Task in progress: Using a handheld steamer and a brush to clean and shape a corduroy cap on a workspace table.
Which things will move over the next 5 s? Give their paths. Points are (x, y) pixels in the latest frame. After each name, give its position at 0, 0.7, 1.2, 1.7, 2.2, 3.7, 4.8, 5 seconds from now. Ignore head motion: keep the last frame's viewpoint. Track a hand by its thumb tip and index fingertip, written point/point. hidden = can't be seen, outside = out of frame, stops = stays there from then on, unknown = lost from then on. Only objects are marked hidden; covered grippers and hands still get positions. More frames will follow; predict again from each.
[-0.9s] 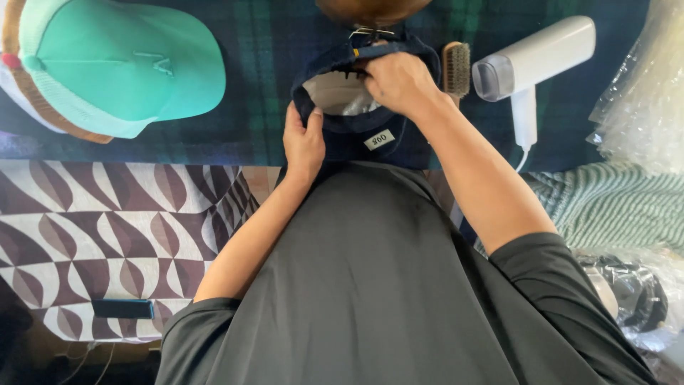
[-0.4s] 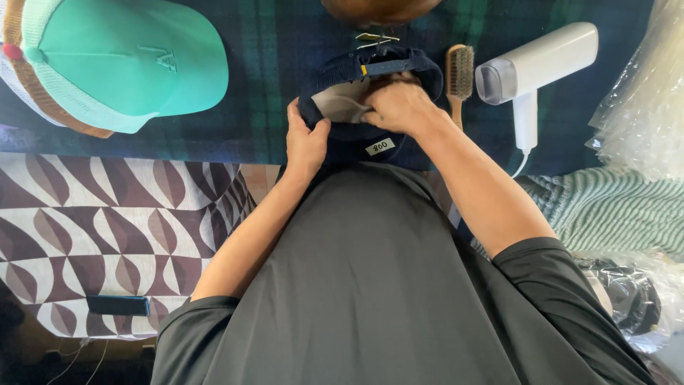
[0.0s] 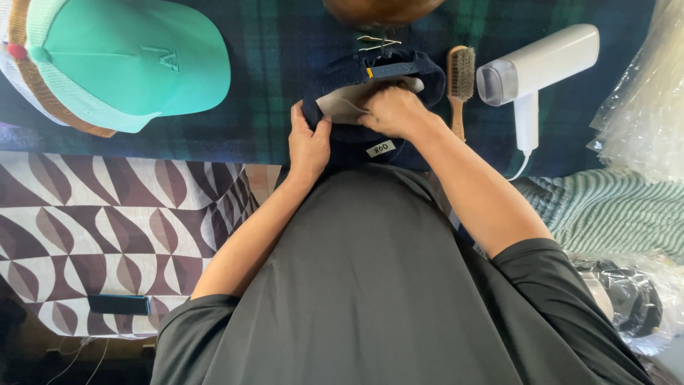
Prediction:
left hand: (326, 114)/(311, 101) (328, 112)/(308, 99) (328, 114)/(302, 100) (335, 108)/(347, 97) (326, 108)/(336, 103) (353, 134)/(359, 132) (352, 127)/(353, 129) (350, 125)/(350, 124)
right hand: (355, 119)/(373, 120) (359, 117)/(367, 117) (365, 99)/(379, 104) (381, 89)/(380, 88) (387, 95)/(394, 98) (388, 73)/(377, 76) (389, 95)/(386, 98) (388, 98)/(368, 93)

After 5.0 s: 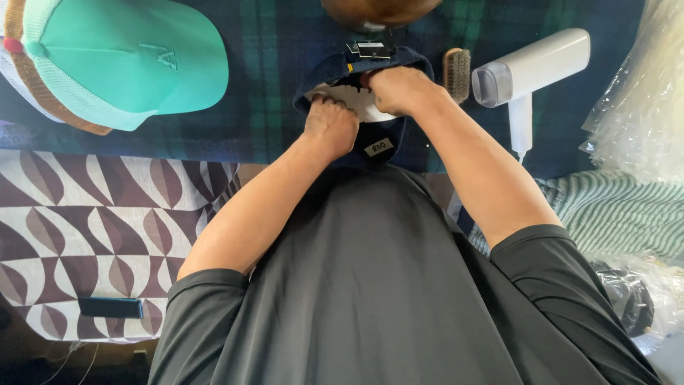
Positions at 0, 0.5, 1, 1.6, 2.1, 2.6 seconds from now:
white cardboard cap insert: (356, 102) (356, 105) (354, 107) (358, 110) (361, 108) (389, 106)
left hand: (349, 125)/(349, 124) (351, 126)/(347, 127) (335, 119)/(329, 126) (314, 123)/(303, 113) (343, 91)/(353, 78) (352, 99)/(364, 100)
right hand: (388, 97)/(367, 92) (378, 105)/(364, 95) (364, 103)/(355, 92) (360, 100)/(335, 96) (377, 106)/(377, 111) (356, 134)/(349, 124)

